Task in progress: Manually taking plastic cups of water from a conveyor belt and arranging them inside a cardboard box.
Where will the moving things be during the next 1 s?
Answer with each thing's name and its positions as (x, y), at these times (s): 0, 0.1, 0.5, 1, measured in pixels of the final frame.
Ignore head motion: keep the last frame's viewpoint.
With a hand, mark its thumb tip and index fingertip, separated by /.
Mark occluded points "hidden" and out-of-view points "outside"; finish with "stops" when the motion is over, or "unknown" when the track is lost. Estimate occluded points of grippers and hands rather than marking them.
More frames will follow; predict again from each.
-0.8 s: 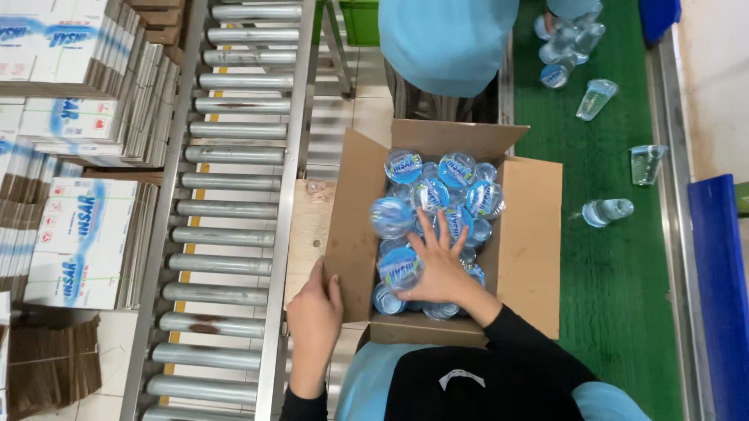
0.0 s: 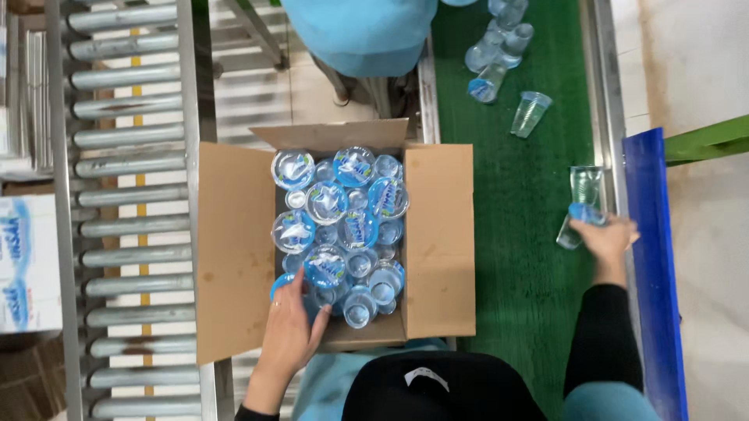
pair of clear water cups with blue lids: (582, 213) (575, 201) (488, 262) (378, 294)
clear water cup with blue lid: (530, 113) (530, 113) (530, 113) (535, 189)
left hand: (331, 317)/(303, 277) (326, 317)/(296, 276) (274, 310)/(214, 285) (388, 337)/(405, 315)
right hand: (568, 228)/(594, 224) (563, 204)/(595, 197) (455, 272)/(483, 248) (509, 183)/(551, 184)

